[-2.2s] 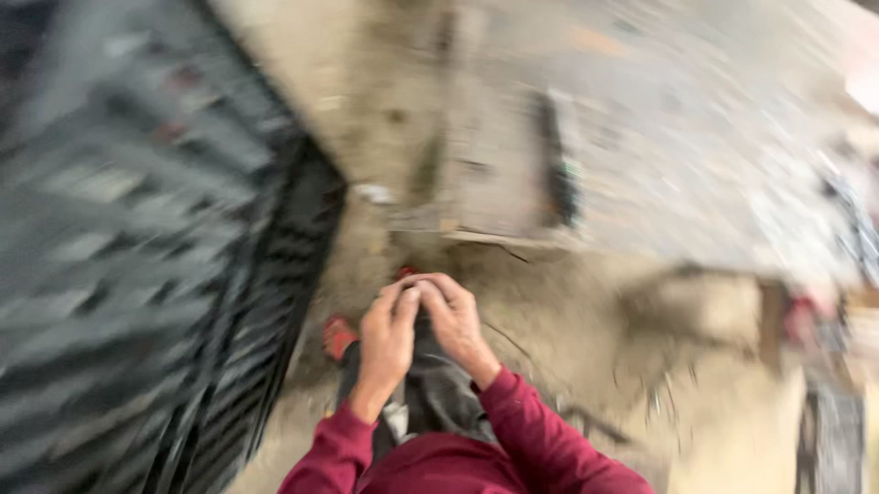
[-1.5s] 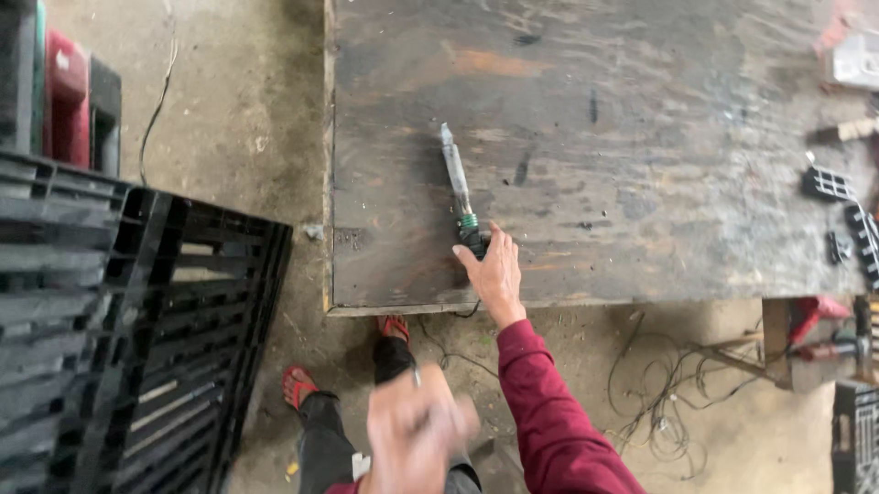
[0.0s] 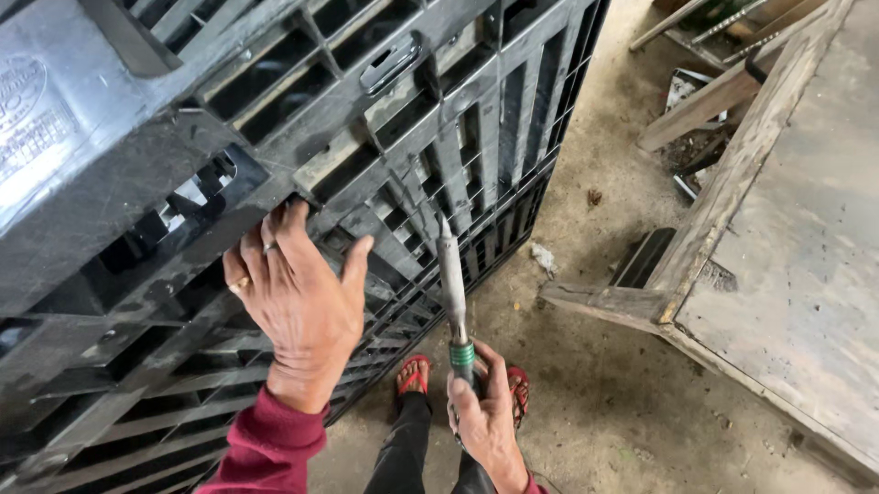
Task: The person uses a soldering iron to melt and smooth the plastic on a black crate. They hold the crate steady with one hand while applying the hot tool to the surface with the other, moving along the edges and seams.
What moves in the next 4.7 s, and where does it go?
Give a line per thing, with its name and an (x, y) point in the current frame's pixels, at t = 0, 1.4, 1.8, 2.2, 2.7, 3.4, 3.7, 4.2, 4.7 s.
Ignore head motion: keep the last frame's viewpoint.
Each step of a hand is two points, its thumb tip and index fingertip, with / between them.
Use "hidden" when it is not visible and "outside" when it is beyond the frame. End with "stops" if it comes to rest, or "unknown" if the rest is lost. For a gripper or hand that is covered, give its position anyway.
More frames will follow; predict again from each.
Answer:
soldering iron with green and black handle: (459, 333) (434, 314) (438, 305) (438, 300) (451, 297) (445, 298) (437, 295) (431, 289) (446, 301)
left hand: (368, 238)/(293, 198) (349, 216)/(278, 248) (346, 209)/(269, 245) (348, 212)/(268, 240) (344, 213)/(265, 243) (350, 204)/(266, 240) (355, 215)/(274, 247) (360, 222)/(278, 255) (354, 219)/(284, 262)
right hand: (455, 383)/(469, 345) (446, 356)/(450, 313) (450, 345)/(442, 310) (452, 342)/(448, 304) (469, 334)/(459, 308) (461, 337)/(453, 311) (445, 334)/(449, 315) (438, 332)/(447, 317) (459, 344)/(457, 323)

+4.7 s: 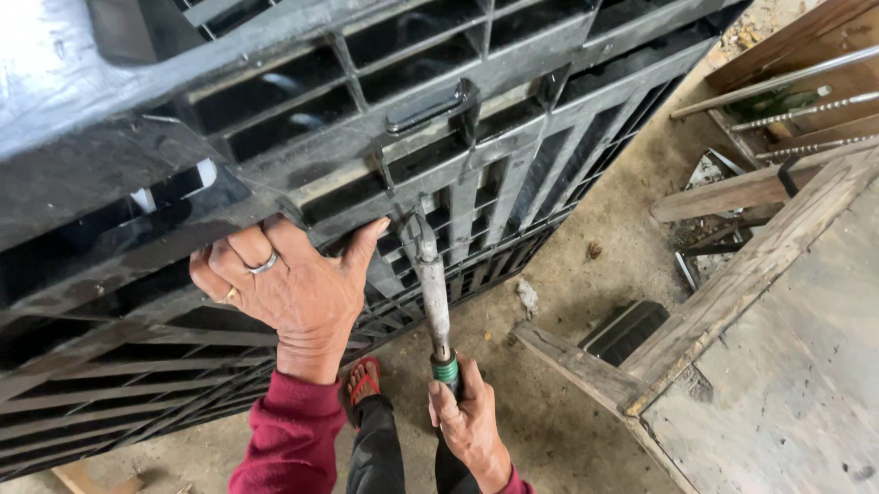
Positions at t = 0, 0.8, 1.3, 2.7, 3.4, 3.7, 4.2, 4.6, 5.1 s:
soldering iron with green and black handle: (441, 343) (440, 345) (429, 350) (419, 363) (418, 345) (424, 331) (423, 329) (419, 328) (426, 344)
left hand: (380, 230)/(292, 250) (381, 231)/(292, 248) (380, 229)/(292, 240) (374, 231)/(285, 224) (373, 232)/(287, 222) (373, 228)/(284, 221) (371, 229)/(286, 219) (376, 225)/(284, 218) (373, 227)/(281, 213)
right hand: (434, 383)/(438, 359) (434, 383)/(436, 360) (423, 388)/(418, 372) (406, 397)/(410, 398) (403, 381)/(408, 382) (411, 363)/(429, 360) (411, 361)/(423, 359) (403, 359)/(417, 358) (415, 374)/(417, 376)

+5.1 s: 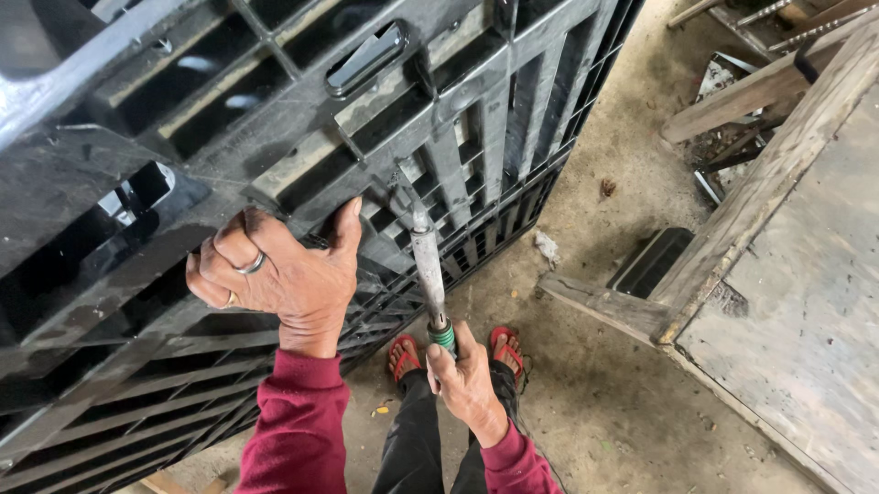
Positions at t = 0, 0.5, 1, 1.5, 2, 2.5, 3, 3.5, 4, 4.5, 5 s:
soldering iron with green and black handle: (437, 313) (430, 310) (420, 307) (430, 322) (428, 317) (422, 311) (430, 314) (409, 304) (418, 318) (409, 323) (406, 318)
left hand: (351, 206)/(251, 210) (350, 201)/(251, 215) (349, 209)/(256, 220) (349, 209)/(255, 221) (349, 209)/(254, 221) (346, 212)/(253, 222) (339, 218)/(249, 228) (338, 217)/(244, 221) (336, 213)/(240, 208) (339, 218)/(242, 215) (337, 219)/(243, 217)
right hand: (430, 344)/(434, 346) (422, 341)/(428, 341) (408, 341)/(421, 338) (421, 349)/(428, 354) (419, 347)/(427, 352) (412, 348)/(425, 343) (422, 351)/(436, 341) (396, 342)/(411, 333) (406, 347)/(409, 351) (398, 351)/(401, 357) (392, 345)/(398, 351)

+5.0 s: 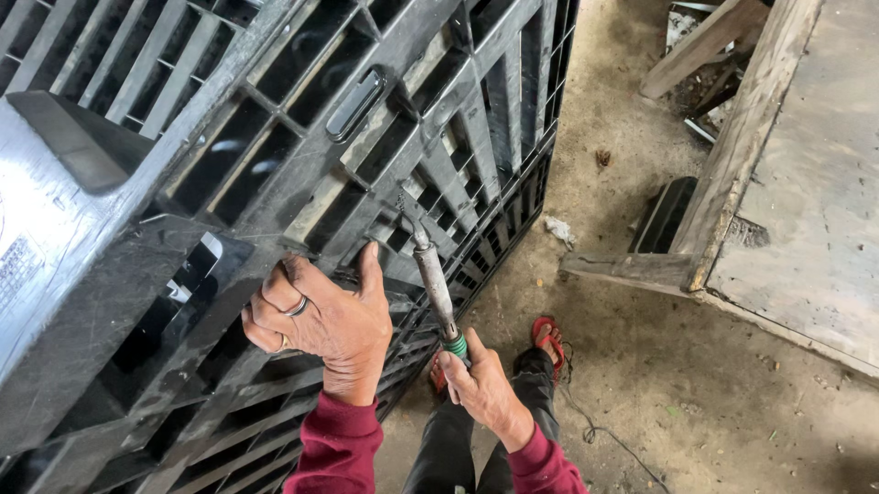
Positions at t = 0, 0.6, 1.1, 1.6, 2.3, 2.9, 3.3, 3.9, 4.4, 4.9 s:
soldering iron with green and black handle: (449, 327) (434, 320) (444, 331) (437, 323) (429, 310) (446, 333) (443, 330) (445, 334) (434, 327) (431, 324)
right hand: (441, 353)/(448, 359) (424, 346)/(437, 341) (437, 360)/(449, 368) (426, 352)/(444, 351) (415, 338)/(435, 333) (437, 358)/(445, 358) (435, 354)/(443, 357) (436, 358)/(447, 363) (423, 353)/(437, 352) (419, 351)/(435, 347)

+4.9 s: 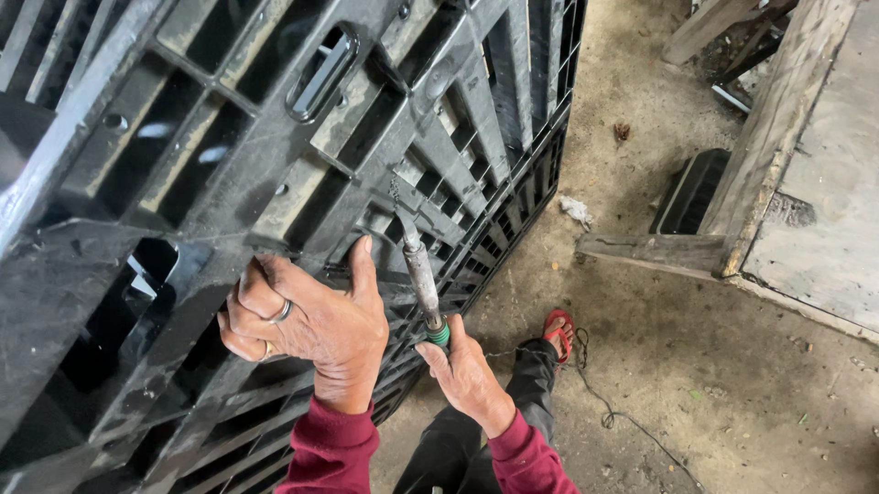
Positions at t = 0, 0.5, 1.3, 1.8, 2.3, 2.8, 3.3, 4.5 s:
soldering iron with green and black handle: (433, 317) (452, 330) (447, 328) (477, 336) (494, 326) (486, 318) (493, 299) (513, 188)
left hand: (364, 238)/(262, 250) (362, 244)/(261, 256) (361, 245)/(256, 258) (336, 281)/(251, 257) (499, 386)/(532, 379) (503, 354)/(528, 345) (513, 330)/(534, 318) (550, 204)/(557, 159)
right hand: (419, 346)/(438, 341) (443, 355)/(454, 360) (438, 357)/(450, 353) (484, 396)/(480, 370) (518, 373)/(505, 363) (521, 363)/(500, 356) (545, 340)/(518, 323) (588, 175)/(572, 186)

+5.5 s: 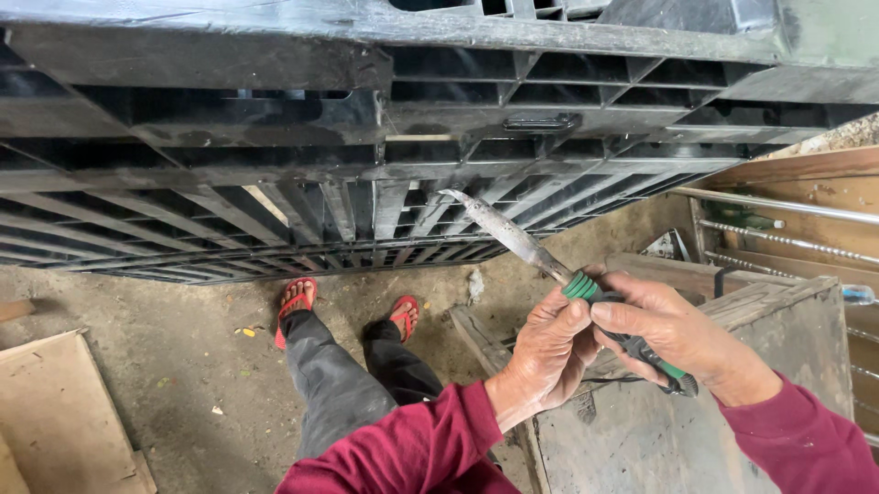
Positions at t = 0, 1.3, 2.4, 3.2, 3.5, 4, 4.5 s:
left hand: (577, 306)/(596, 275) (586, 307)/(602, 277) (596, 309)/(597, 299) (600, 301)/(597, 291) (596, 306)/(599, 291) (585, 304)/(588, 284) (600, 290)/(595, 262)
right hand: (602, 308)/(572, 294) (608, 309)/(581, 304) (615, 309)/(582, 310) (615, 296)/(584, 293) (608, 309)/(588, 306) (585, 326)/(584, 294) (598, 308)/(594, 273)

